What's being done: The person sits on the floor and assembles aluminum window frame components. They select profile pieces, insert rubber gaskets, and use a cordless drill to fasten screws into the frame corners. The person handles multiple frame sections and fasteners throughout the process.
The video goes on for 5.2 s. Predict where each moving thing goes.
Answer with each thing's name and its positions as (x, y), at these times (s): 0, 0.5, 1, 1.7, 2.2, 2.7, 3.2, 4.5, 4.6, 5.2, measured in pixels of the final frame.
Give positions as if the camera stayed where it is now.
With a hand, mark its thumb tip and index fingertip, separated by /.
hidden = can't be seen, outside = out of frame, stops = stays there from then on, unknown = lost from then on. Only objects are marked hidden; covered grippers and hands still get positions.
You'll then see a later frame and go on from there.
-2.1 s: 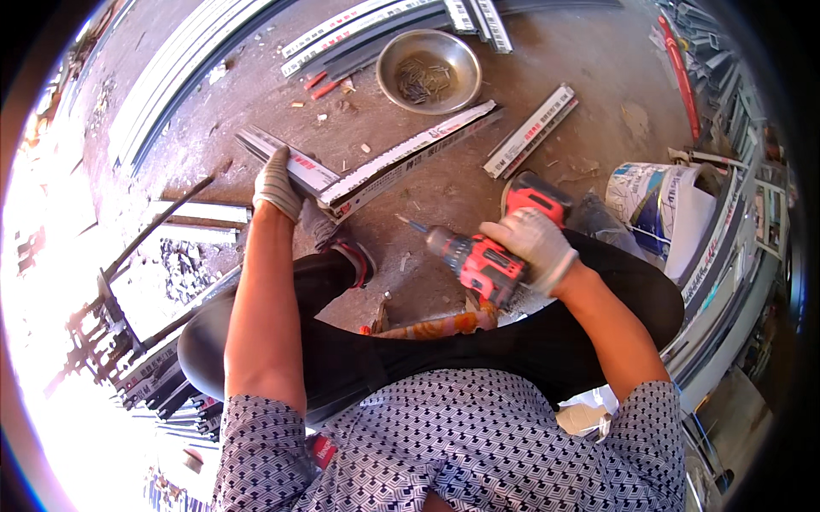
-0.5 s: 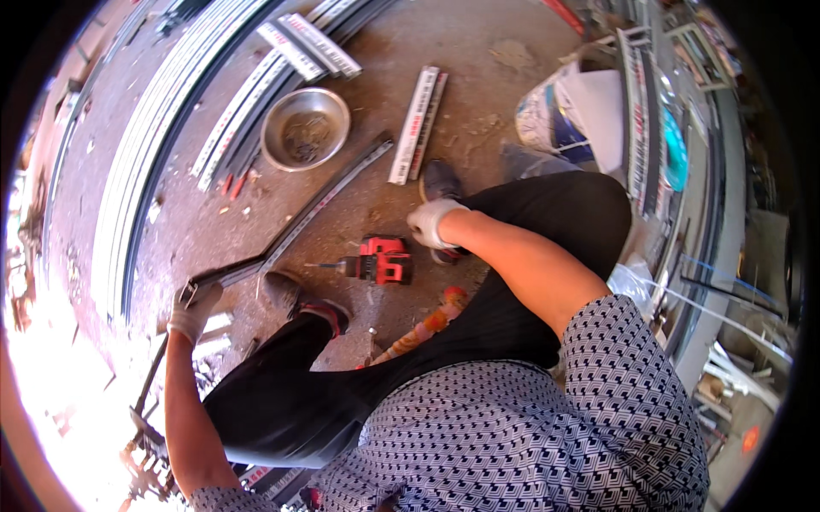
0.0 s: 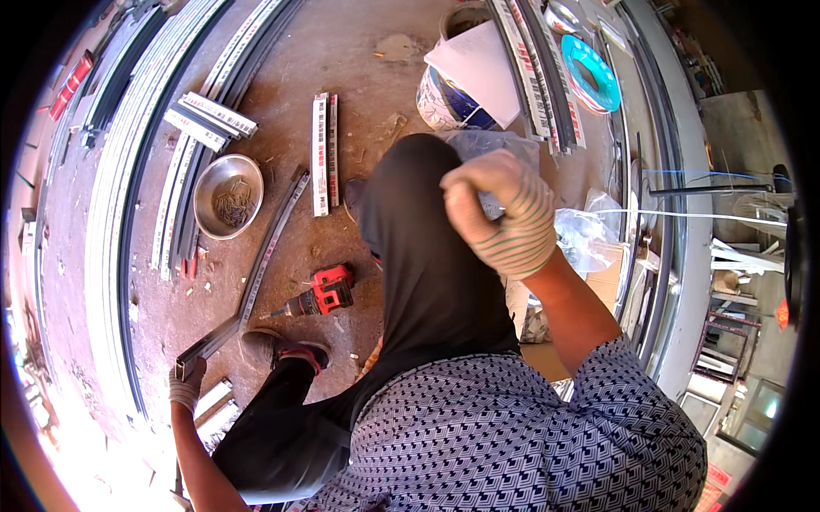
L-shaped aluminum frame section: (246, 305) (247, 300) (247, 305) (252, 302) (246, 305) (254, 294) (251, 299) (216, 333) (217, 335) (214, 345)
small metal roller with white wheel: hidden hidden hidden hidden hidden hidden (536, 169) (173, 317) (173, 318) (169, 323)
left hand: (202, 360)/(200, 358) (197, 369)/(195, 367) (186, 372)/(183, 365) (193, 362)/(192, 359) (197, 363)/(197, 360) (196, 347)/(195, 343) (193, 347)/(192, 343) (199, 341)/(194, 328) stops
right hand: (455, 186)/(456, 182) (519, 187)/(520, 189) (550, 184)/(553, 187) (550, 260)/(556, 253) (551, 270)/(556, 263) (554, 265)/(555, 256) (537, 186)/(536, 166) (167, 313)/(157, 307) (164, 312)/(156, 307) (164, 318)/(155, 317)

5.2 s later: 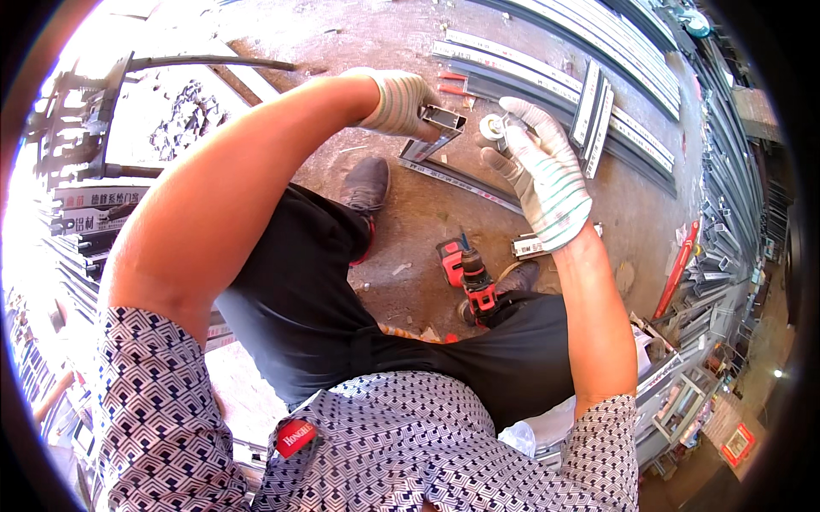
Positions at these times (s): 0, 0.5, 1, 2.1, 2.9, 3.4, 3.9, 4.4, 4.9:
L-shaped aluminum frame section: (420, 157) (417, 157) (412, 158) (406, 158) (405, 159) (404, 159) (404, 160) (405, 167) (405, 169)
small metal roller with white wheel: (500, 129) (474, 119) (458, 119) (459, 114) (448, 111) (448, 108) (452, 109) (452, 115) (453, 119)
right hand: (512, 128)/(506, 105) (487, 115)/(480, 101) (473, 118)/(467, 107) (469, 114)/(481, 102) (454, 118)/(451, 101) (452, 116)/(455, 101) (455, 119)/(456, 99) (458, 122)/(458, 112) (458, 128)/(458, 116)

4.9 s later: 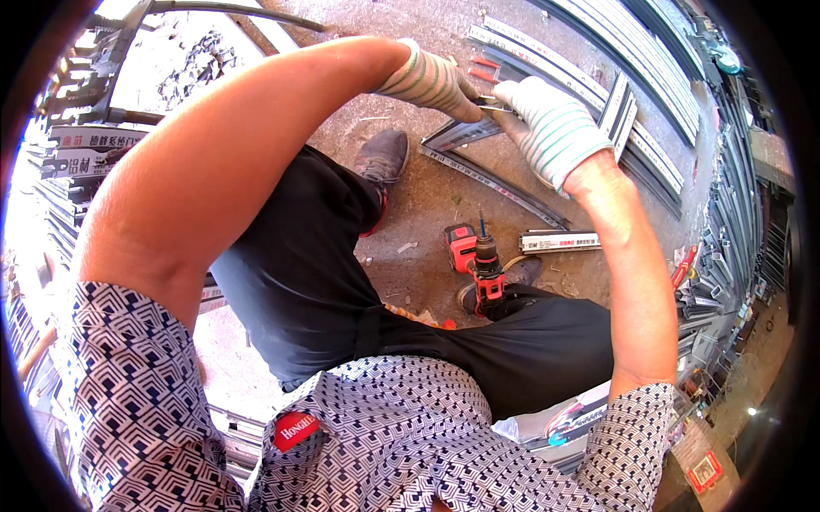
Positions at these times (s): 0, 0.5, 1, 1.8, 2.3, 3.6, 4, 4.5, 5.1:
L-shaped aluminum frame section: (437, 145) (458, 124) stops
small metal roller with white wheel: (497, 102) (502, 98) (501, 97) (510, 99) (511, 97) (524, 101) stops
left hand: (481, 127)/(477, 107) (487, 118)/(489, 100) (493, 122)/(494, 105) stops
right hand: (502, 113)/(502, 101) (500, 108)/(503, 90) (511, 108)/(510, 97) (521, 111)/(518, 98) (528, 106)/(520, 97) (518, 110)/(520, 91) stops

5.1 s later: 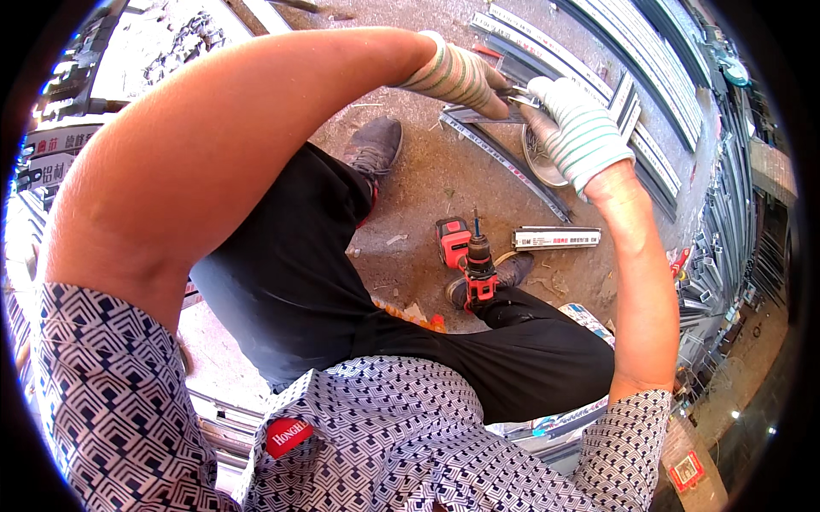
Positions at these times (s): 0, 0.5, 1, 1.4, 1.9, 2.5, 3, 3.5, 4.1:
L-shaped aluminum frame section: (459, 122) (461, 121) (463, 117) (497, 120) (529, 109) (536, 107) stops
small metal roller with white wheel: (528, 97) (530, 98) (531, 100) (547, 97) (558, 93) (574, 91) (568, 105) (564, 97) (556, 95)
left hand: (502, 114)/(504, 98) (527, 93)/(508, 98) (508, 106)/(510, 97) (505, 117)/(517, 84) (524, 128)/(529, 81) (524, 117)/(525, 84) stops
right hand: (527, 107)/(530, 92) (530, 109)/(528, 93) (535, 114)/(536, 97) (549, 108)/(552, 93) (560, 106)/(562, 89) (581, 99)/(584, 81) (580, 107)/(571, 93) (569, 106)/(576, 99) (561, 111)/(564, 91)

